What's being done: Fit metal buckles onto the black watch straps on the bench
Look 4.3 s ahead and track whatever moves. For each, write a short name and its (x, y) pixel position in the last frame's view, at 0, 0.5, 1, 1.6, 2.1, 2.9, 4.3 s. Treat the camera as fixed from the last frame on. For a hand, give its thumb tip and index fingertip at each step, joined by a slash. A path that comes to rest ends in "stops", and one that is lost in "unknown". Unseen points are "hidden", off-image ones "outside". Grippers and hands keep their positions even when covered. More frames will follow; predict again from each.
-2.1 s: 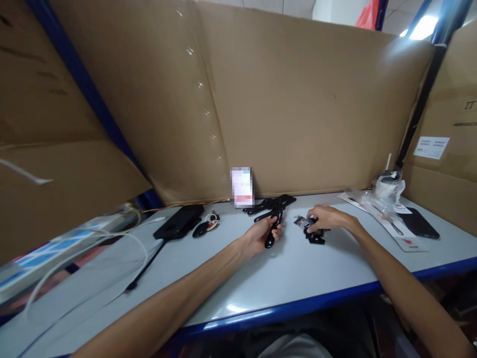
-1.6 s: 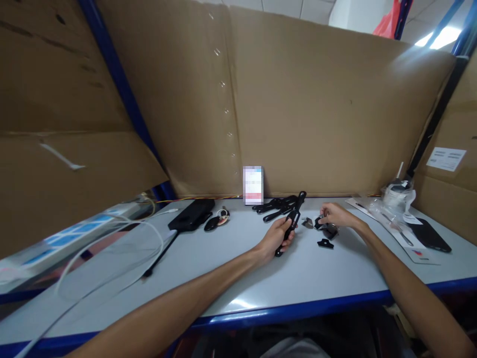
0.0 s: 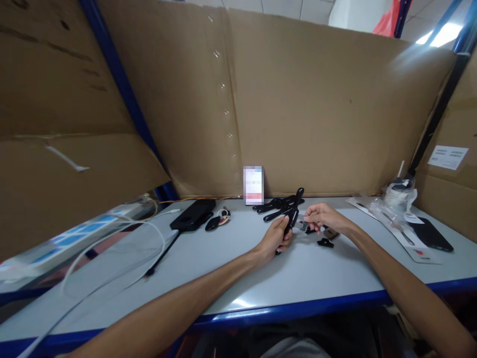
black watch strap: (291, 218) (297, 221) (297, 220) (294, 219) (290, 220) (297, 228) (299, 222)
square metal buckle: (303, 225) (297, 219) (296, 218) (293, 216) (289, 216) (295, 228) hidden
small black clip plate: (310, 231) (310, 231) (310, 231) (310, 231) (311, 229) (301, 223) (300, 221)
left hand: (293, 215)/(288, 227) (298, 218)/(295, 229) (299, 218)/(296, 229) (297, 219)/(291, 226) (293, 220)/(288, 227) (299, 224)/(294, 232) (302, 220)/(303, 228)
right hand: (303, 220)/(308, 221) (301, 220)/(305, 219) (301, 220)/(307, 224) (306, 213)/(308, 219) (312, 232)/(311, 225) (303, 215)/(302, 215) (296, 214)/(302, 222)

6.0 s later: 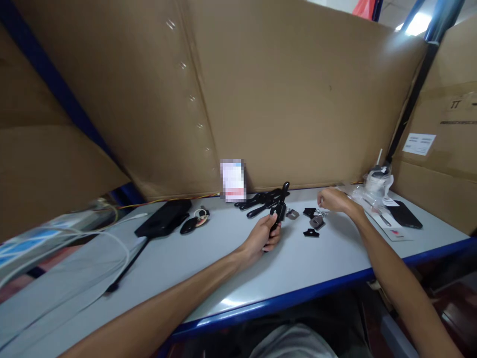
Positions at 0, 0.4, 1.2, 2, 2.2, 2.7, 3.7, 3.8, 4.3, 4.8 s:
black watch strap: (278, 213) (283, 213) (286, 216) (285, 220) (284, 222) (282, 227) stops
left hand: (279, 213)/(279, 226) (285, 214)/(281, 228) (286, 215)/(284, 228) (286, 216)/(283, 228) (287, 215)/(284, 229) (289, 218)/(282, 228) (288, 226)/(284, 229) (289, 226)/(286, 230) (289, 227)/(286, 228) (289, 226)/(289, 226)
right hand: (323, 205)/(320, 207) (321, 210)/(317, 208) (320, 188)/(322, 191) (284, 211)/(284, 214) (286, 215)/(283, 218) (287, 213)/(283, 218) (287, 215)/(285, 221) (287, 216)/(284, 220) (283, 215)/(286, 220) (287, 216)/(281, 218)

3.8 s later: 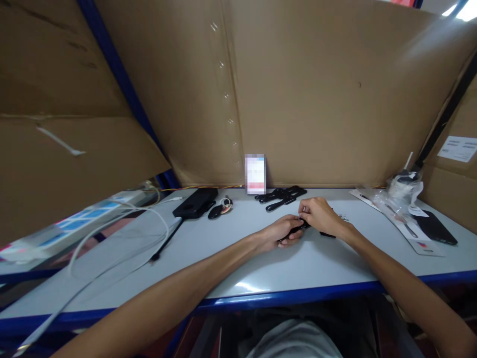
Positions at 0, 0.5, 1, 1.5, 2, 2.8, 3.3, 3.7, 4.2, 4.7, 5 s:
black watch strap: (300, 226) (302, 224) (303, 224) (303, 224) (304, 224) (304, 224) (306, 223) (306, 223) (305, 215) (300, 208) (299, 207)
small black clip plate: hidden hidden hidden hidden hidden hidden (307, 221) (308, 221) (305, 213) (299, 208) (299, 206)
left hand: (306, 224)/(303, 227) (306, 224)/(303, 225) (306, 224)/(306, 224) (305, 222)/(306, 224) (305, 223)/(304, 225) (306, 224)/(310, 223) (306, 224)/(311, 222) (305, 224)/(311, 223) (306, 216)/(308, 210) (299, 209)/(301, 203) (297, 208)/(298, 200)
right hand: (305, 214)/(301, 217) (300, 212)/(303, 218) (305, 214)/(299, 215) (302, 212)/(313, 223) (302, 213)/(315, 223) (303, 213)/(316, 222) (304, 211)/(316, 221) (305, 210)/(317, 220) (314, 204)/(319, 210) (301, 218)/(308, 212) (302, 216)/(307, 211)

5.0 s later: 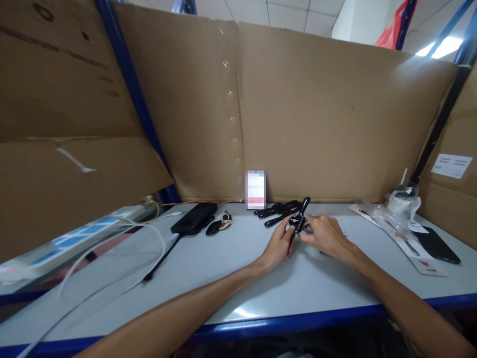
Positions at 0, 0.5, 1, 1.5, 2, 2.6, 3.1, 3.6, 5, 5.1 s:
black watch strap: (298, 223) (298, 223) (301, 226) (302, 232) (306, 234) (308, 237) (308, 240) stops
small black clip plate: (297, 222) (297, 222) (300, 225) (303, 228) (307, 232) (308, 236) (308, 238) (307, 239) hidden hidden
left hand: (296, 224)/(297, 216) (299, 225)/(299, 217) (303, 228)/(303, 222) (307, 232)/(309, 227) (307, 236)/(309, 227) (308, 240)/(310, 243) (307, 241)/(308, 245) (307, 240)/(311, 245) stops
right hand: (301, 232)/(306, 227) (300, 233)/(307, 227) (309, 218)/(311, 224) (301, 224)/(298, 228) (316, 241)/(300, 228) (319, 240)/(305, 233) (319, 243)/(309, 236) (319, 245)/(310, 236) (307, 237)/(310, 240) (306, 238)/(308, 241)

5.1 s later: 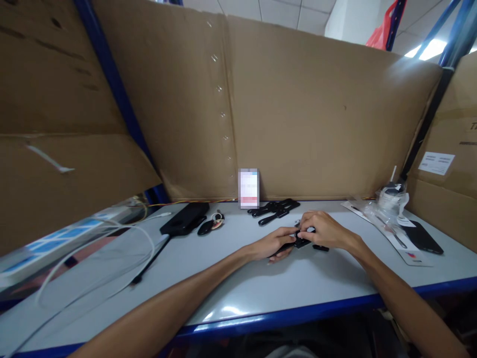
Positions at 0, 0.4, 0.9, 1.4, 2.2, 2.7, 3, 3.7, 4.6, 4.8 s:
black watch strap: (300, 240) (301, 240) (300, 241) (299, 242) (299, 241) (294, 236) (292, 230) (294, 218) (306, 227) (330, 200)
small black clip plate: hidden hidden hidden hidden hidden hidden hidden (293, 218) (305, 226) (330, 199)
left hand: (298, 239)/(306, 239) (298, 241)/(306, 240) (298, 240)/(306, 239) (299, 240)/(304, 241) (297, 242)/(302, 241) (298, 237)/(303, 235) (297, 235)/(303, 226) (290, 224)/(291, 215) (300, 228)/(297, 241) (289, 217)/(288, 224)
right hand: (299, 235)/(301, 238) (298, 228)/(300, 234) (297, 234)/(297, 239) (299, 234)/(300, 239) (299, 234)/(303, 235) (295, 231)/(297, 228) (298, 228)/(296, 225) (320, 192)/(318, 195) (312, 203)/(317, 213) (343, 193)/(345, 203)

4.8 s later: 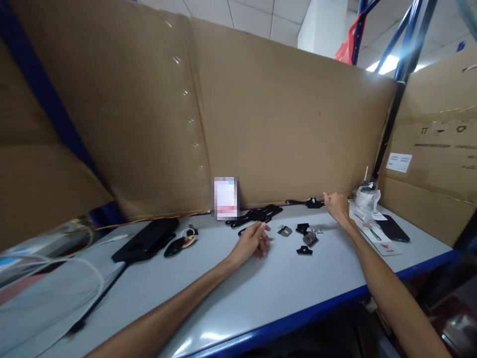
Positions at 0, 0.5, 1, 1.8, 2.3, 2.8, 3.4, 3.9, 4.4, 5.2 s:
black watch strap: (312, 203) (319, 207) (325, 211) (320, 207) (326, 212) stops
black watch strap: (259, 222) (259, 222) (256, 221) (266, 228) (267, 231) (270, 231) (268, 232) (263, 222) (270, 225) (255, 228)
left hand: (272, 224)/(271, 231) (247, 226)/(256, 221) (253, 229)/(256, 224) (262, 233)/(259, 231) (263, 238)/(263, 233) (265, 239)/(263, 237) (264, 234)/(260, 241) (266, 229)/(261, 232) (276, 220)/(273, 223) (260, 229)/(257, 232)

